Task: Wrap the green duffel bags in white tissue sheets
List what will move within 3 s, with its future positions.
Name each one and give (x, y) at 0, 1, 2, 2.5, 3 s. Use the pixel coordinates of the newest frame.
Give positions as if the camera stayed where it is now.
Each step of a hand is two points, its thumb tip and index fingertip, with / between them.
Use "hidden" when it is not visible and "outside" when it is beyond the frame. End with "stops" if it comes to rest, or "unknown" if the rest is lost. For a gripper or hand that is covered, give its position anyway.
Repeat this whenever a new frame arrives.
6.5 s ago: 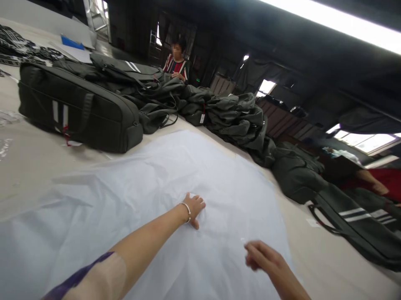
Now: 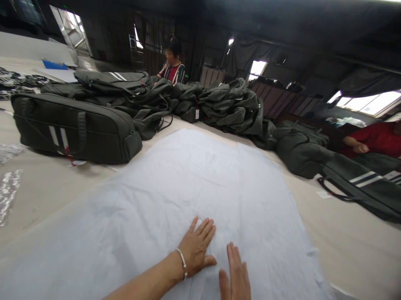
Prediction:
white tissue sheet: (191, 221) (190, 214) (188, 232) stops
left hand: (217, 265)/(217, 229) (206, 278)/(214, 265) (204, 290)/(213, 257) outside/(216, 263) outside/(217, 263)

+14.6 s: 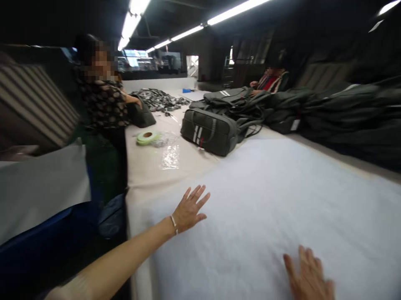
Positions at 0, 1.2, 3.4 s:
white tissue sheet: (273, 217) (278, 271) outside
left hand: (205, 215)/(210, 196) outside outside

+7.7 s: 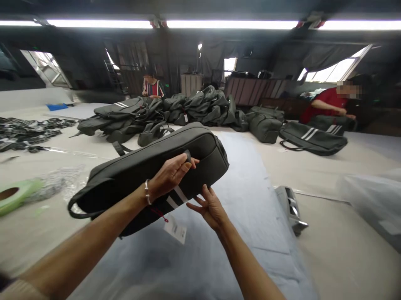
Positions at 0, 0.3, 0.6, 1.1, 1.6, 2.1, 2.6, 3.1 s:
green duffel bag with white stripes: (157, 175) (194, 166) (203, 167) (184, 177) (188, 174) (194, 178) (197, 178) (189, 178)
white tissue sheet: (210, 232) (210, 232) (210, 232) (210, 232) (210, 232) (210, 232) (210, 232) (194, 228)
left hand: (192, 163)/(194, 167) (217, 177)/(218, 180) (212, 181)/(212, 185) (196, 187)/(193, 193) (203, 191)/(196, 195) (206, 197)/(203, 195) (83, 247)/(75, 241) outside
right hand: (207, 184)/(204, 178) (215, 191)/(213, 189) (212, 192)/(213, 189) (198, 203)/(198, 202) stops

